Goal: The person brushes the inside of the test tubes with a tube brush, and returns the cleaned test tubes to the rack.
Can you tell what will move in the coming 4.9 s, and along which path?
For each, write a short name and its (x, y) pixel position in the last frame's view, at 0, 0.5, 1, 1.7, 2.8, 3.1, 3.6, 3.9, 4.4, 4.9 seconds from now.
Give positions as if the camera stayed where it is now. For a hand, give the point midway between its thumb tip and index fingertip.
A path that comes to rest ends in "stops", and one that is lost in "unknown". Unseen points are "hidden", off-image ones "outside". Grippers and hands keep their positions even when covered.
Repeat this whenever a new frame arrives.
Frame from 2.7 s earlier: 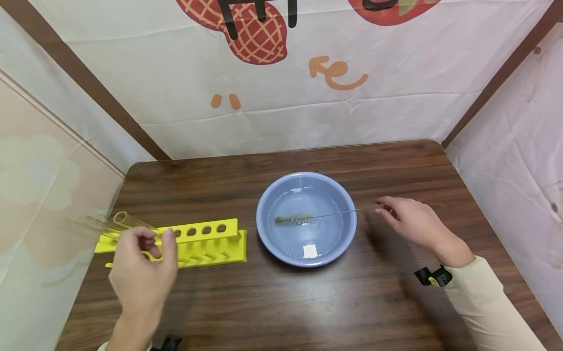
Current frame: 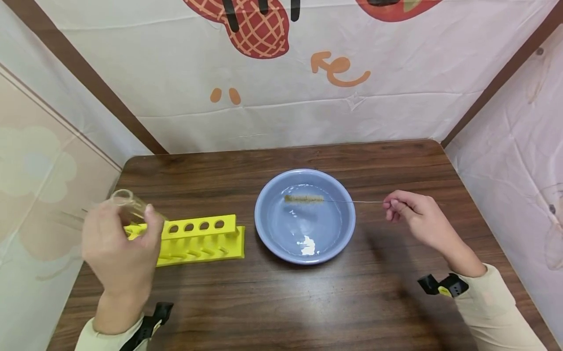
clear glass test tube: (141, 211) (200, 202) (220, 199) (230, 196) (237, 200) (239, 200) (250, 197) (252, 198) (258, 199) (266, 200)
wire-handled tube brush: (339, 201) (342, 195) (344, 193) (345, 189) (347, 194) (345, 192) (332, 191) (325, 192) (313, 196) (293, 198)
left hand: (123, 207) (195, 191) (235, 191) (248, 188) (254, 197) (258, 197) (269, 196) (271, 196) (276, 197) (284, 198)
right hand: (376, 205) (384, 203) (387, 203) (391, 201) (396, 196) (392, 193) (376, 190) (369, 192) (356, 194) (335, 198)

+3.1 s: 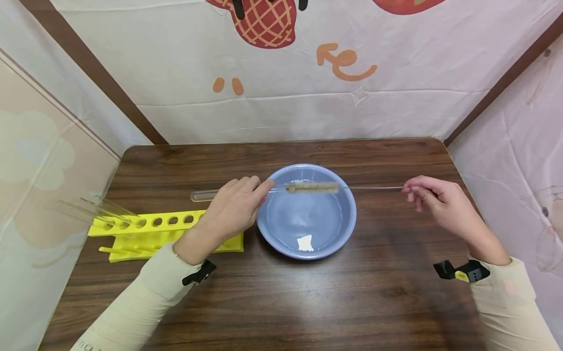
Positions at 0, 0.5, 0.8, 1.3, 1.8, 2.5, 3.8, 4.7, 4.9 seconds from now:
clear glass test tube: (241, 193) (252, 191) (254, 191) (260, 193) (268, 194) (273, 194) (272, 194) (261, 194) (257, 193)
wire-handled tube brush: (347, 188) (335, 187) (328, 188) (316, 191) (295, 193) (285, 193) (291, 194) (303, 195) (311, 193)
left hand: (260, 191) (271, 191) (273, 190) (279, 191) (286, 192) (291, 194) (289, 195) (279, 193) (274, 193)
right hand: (395, 190) (380, 187) (372, 189) (359, 191) (338, 194) (326, 198) (343, 202) (354, 201) (361, 199)

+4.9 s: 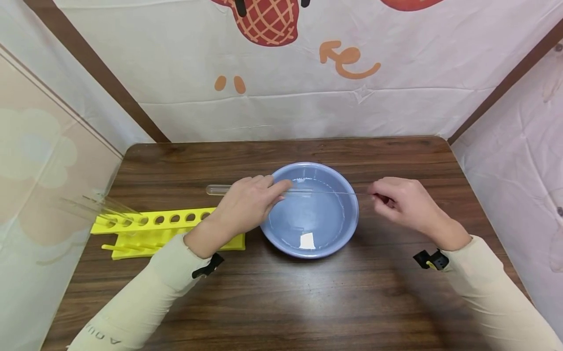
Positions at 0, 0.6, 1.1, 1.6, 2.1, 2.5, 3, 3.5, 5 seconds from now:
clear glass test tube: (259, 192) (254, 192) (252, 191) (249, 192) (248, 192) stops
wire-handled tube brush: (313, 192) (331, 192) (339, 191) (344, 191) (349, 191) (350, 191) (353, 192) (356, 193) (353, 187)
left hand: (275, 192) (273, 192) (268, 192) stops
right hand: (363, 198) (384, 196) (387, 194) (393, 192) (402, 191) (404, 188) (410, 187) (418, 186) (404, 188)

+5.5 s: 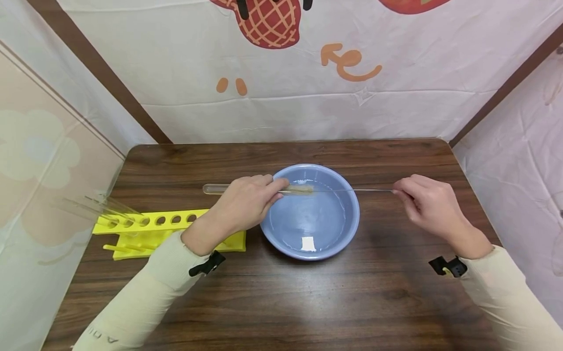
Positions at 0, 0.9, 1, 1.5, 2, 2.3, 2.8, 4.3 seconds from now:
clear glass test tube: (253, 190) (270, 190) (270, 188) (274, 188) (272, 192) (269, 192) (256, 192) (243, 193)
wire-handled tube brush: (335, 190) (290, 190) (290, 188) (292, 189) (291, 193) (296, 194) (318, 193) (346, 192)
left hand: (273, 191) (291, 190) (291, 189) (294, 191) (292, 194) (290, 195) (275, 194) (262, 193)
right hand: (382, 191) (340, 194) (339, 194) (345, 202) (345, 203) (351, 203) (367, 198) (401, 192)

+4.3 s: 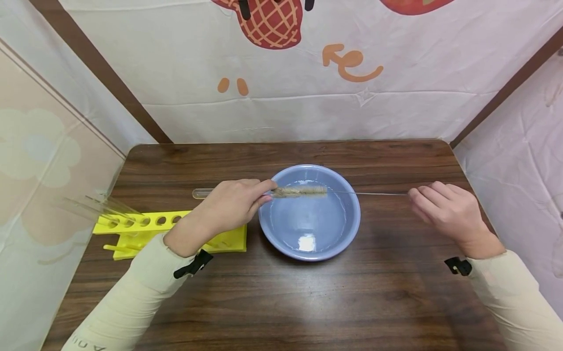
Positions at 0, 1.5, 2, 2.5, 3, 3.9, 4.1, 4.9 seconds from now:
clear glass test tube: (244, 193) (243, 192) (243, 190) (242, 189) (245, 189) (256, 190) (262, 191) (263, 193)
wire-handled tube brush: (347, 193) (355, 194) (355, 191) (352, 190) (336, 191) (305, 192) (294, 193) (282, 194)
left hand: (263, 193) (261, 193) (262, 191) (263, 191) (267, 191) (277, 193) (282, 195) (283, 195)
right hand: (402, 193) (414, 191) (417, 193) (410, 190) (392, 189) (356, 192) (346, 194) (330, 199)

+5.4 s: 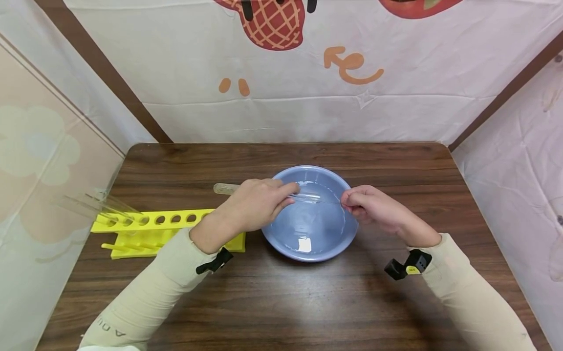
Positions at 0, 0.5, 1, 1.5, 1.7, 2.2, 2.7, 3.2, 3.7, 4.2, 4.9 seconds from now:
clear glass test tube: (266, 194) (268, 192) (261, 193) (255, 191) (254, 190) (251, 189) (248, 190) (244, 190) (242, 191) stops
wire-handled tube brush: (283, 196) (286, 194) (296, 195) (312, 192) (317, 191) (326, 192) (335, 192) (339, 192) (342, 192) (345, 192) (349, 193)
left hand: (284, 197) (285, 195) (276, 197) (274, 194) (273, 193) (269, 193) (268, 193) (262, 194) (261, 195) stops
right hand: (338, 208) (340, 203) (346, 203) (363, 198) (368, 197) (377, 196) (387, 196) (392, 195) (397, 196) (400, 196) (404, 196)

